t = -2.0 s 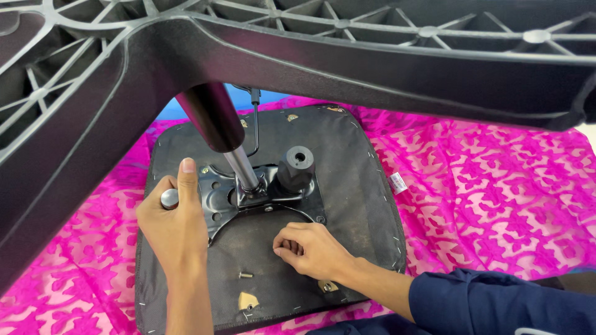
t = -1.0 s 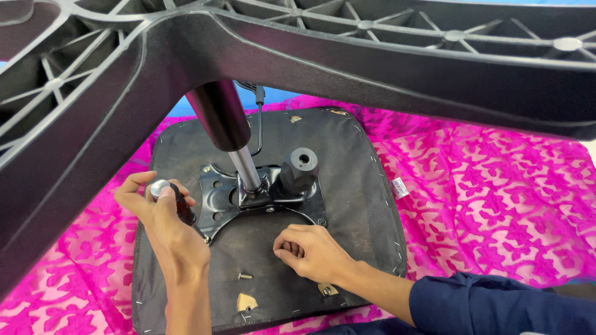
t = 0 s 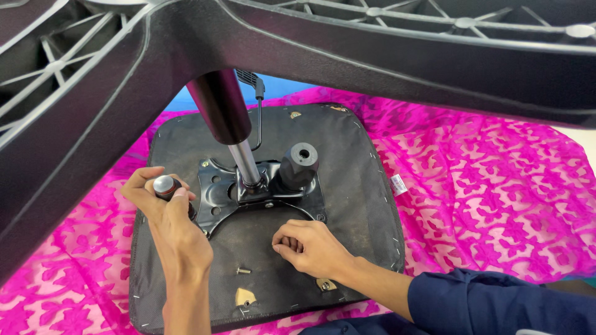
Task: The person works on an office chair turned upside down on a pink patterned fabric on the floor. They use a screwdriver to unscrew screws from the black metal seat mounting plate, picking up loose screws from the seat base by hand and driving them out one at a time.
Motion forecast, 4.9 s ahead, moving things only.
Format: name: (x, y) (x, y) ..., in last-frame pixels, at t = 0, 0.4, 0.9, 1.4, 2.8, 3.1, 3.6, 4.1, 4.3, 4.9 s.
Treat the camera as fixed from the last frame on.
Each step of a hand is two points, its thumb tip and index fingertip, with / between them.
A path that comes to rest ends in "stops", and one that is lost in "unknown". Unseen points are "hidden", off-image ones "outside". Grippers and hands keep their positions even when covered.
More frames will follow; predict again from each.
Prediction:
screwdriver with dark red handle and silver cap: (174, 195) (162, 204) (175, 212) (175, 221) (165, 215) (175, 213) (166, 207) (173, 215) (176, 215) (160, 213)
left hand: (179, 193)/(159, 170) (173, 187)/(160, 180) (199, 186)/(165, 202) (198, 184)/(177, 207) (193, 183)/(179, 194) (141, 198)/(164, 185) (177, 185)/(183, 200) (187, 190)/(182, 210) (190, 192)/(185, 213) (162, 175)/(198, 194)

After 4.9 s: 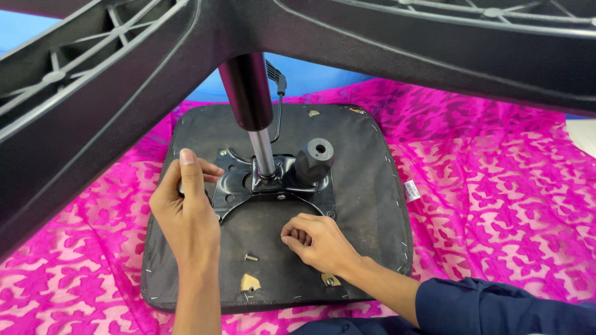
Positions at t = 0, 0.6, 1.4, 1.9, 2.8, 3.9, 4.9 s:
screwdriver with dark red handle and silver cap: (182, 189) hidden hidden (185, 175) (195, 169) (188, 190) (192, 180)
left hand: (187, 152)/(217, 175) (184, 152)/(219, 173) (197, 153)/(220, 162) (189, 159)/(200, 155) (212, 143)/(198, 154) (163, 173)/(178, 166) (212, 150)/(210, 166)
right hand: (284, 241)/(286, 238) (285, 242)/(286, 238) (285, 241)/(286, 237) (284, 241)/(285, 237) (284, 239)/(286, 236) (283, 253)/(283, 248) (281, 250)/(283, 246)

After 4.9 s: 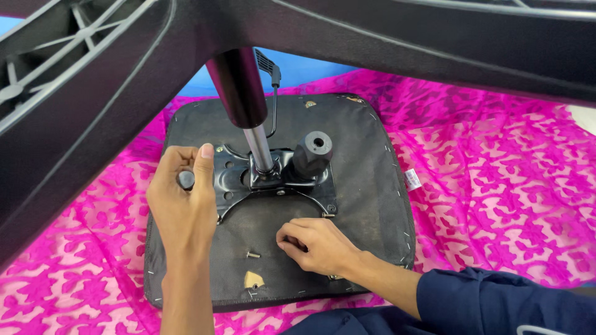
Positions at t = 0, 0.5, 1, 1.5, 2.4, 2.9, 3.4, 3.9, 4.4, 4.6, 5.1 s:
screwdriver with dark red handle and silver cap: (187, 181) (182, 183) (196, 185) (191, 173) (187, 181) (180, 196) (189, 192) (194, 184) (173, 200) (176, 195) (190, 185)
left hand: (206, 149)/(206, 166) (206, 148)/(210, 173) (166, 154)/(195, 151) (201, 149)/(198, 156) (204, 158)/(185, 176) (171, 148)/(188, 163) (168, 152)/(190, 158) (197, 159)/(188, 157) (169, 157)/(161, 173) (179, 149)/(179, 162) (150, 155)/(178, 147)

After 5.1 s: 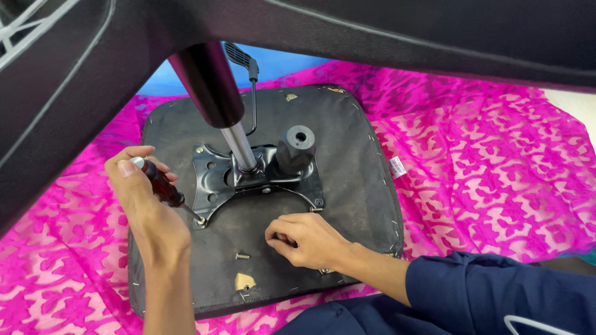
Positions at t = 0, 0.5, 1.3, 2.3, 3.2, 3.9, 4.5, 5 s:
screwdriver with dark red handle and silver cap: (165, 189) (165, 191) (152, 190) (153, 187) (144, 181) (182, 184) (180, 186) (177, 187)
left hand: (118, 160)/(150, 150) (151, 155)/(134, 176) (164, 160)/(148, 191) (168, 157)/(156, 181) (153, 149)/(151, 151) (177, 151)/(174, 149) (177, 157)/(167, 158) (169, 154)/(163, 151)

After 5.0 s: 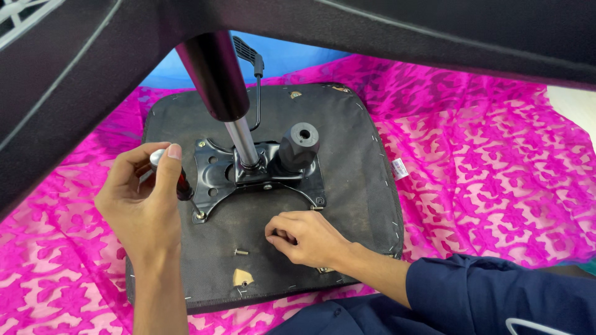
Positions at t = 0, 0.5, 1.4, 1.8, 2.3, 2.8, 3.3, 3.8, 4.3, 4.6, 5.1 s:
screwdriver with dark red handle and silver cap: (180, 182) (166, 181) (149, 203) (159, 191) (168, 183) (175, 177) (174, 183) (176, 184) (176, 177) (173, 183) (162, 180)
left hand: (173, 149)/(167, 146) (147, 148)/(161, 138) (103, 173)/(132, 187) (119, 157)/(149, 171) (132, 158)/(163, 161) (141, 147)/(169, 146) (152, 146)/(155, 152) (161, 144)/(160, 158) (152, 137)/(176, 156) (146, 143)/(169, 163) (126, 155)/(159, 150)

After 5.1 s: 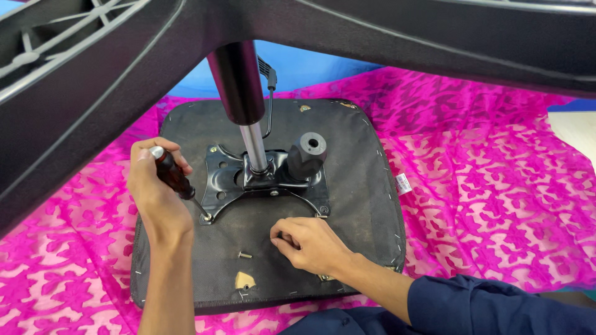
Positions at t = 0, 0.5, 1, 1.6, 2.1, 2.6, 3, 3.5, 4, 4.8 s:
screwdriver with dark red handle and silver cap: (175, 178) (180, 177) (184, 178) (188, 176) (177, 178) (162, 184) (160, 184) (163, 186) (167, 184) (166, 194)
left hand: (143, 152)/(173, 148) (149, 147)/(174, 145) (162, 146)/(172, 143) (186, 145)/(167, 154) (191, 147)/(160, 166) (177, 154)/(173, 172) (176, 151)/(175, 173) (178, 150)/(170, 175) (183, 150)/(176, 178) (183, 162)/(175, 190)

